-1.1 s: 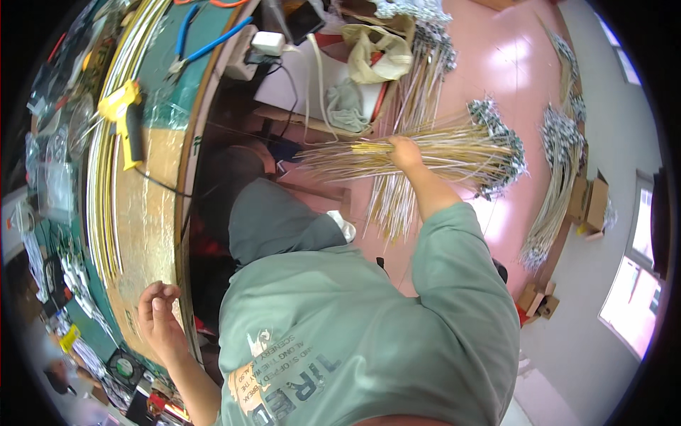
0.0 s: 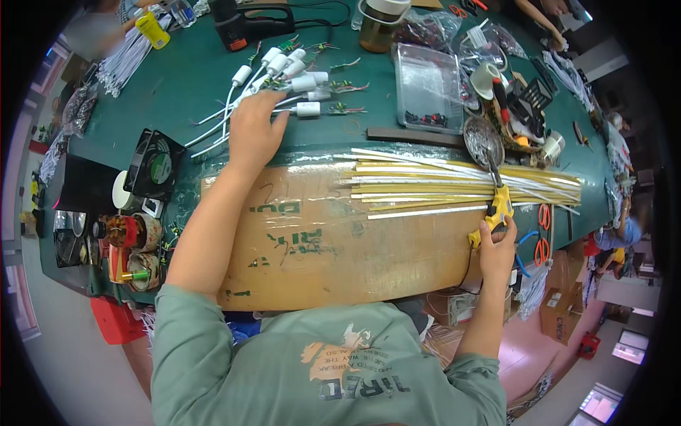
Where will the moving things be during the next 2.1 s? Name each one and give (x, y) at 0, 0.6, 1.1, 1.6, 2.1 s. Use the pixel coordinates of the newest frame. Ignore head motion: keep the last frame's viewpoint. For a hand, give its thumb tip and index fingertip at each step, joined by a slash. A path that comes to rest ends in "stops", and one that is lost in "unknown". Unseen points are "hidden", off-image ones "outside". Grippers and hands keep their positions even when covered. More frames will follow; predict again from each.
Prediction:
yellow soldering gun: (498, 208) (514, 217) (521, 229) (490, 216) (487, 217)
white socket with cable and circuit board: (316, 96) (320, 95) (281, 212) stops
bunch of yellow and white LED strips: (458, 184) (458, 184) (458, 184) (456, 188) (447, 197)
left hand: (285, 114)/(281, 97) (262, 102)/(264, 91) (338, 238)/(346, 214) (380, 245)/(384, 205) (382, 268)/(379, 217)
right hand: (486, 227)/(508, 220) (498, 237)/(519, 230) (501, 256)/(500, 242) (470, 237)/(467, 228) (468, 241)/(467, 220)

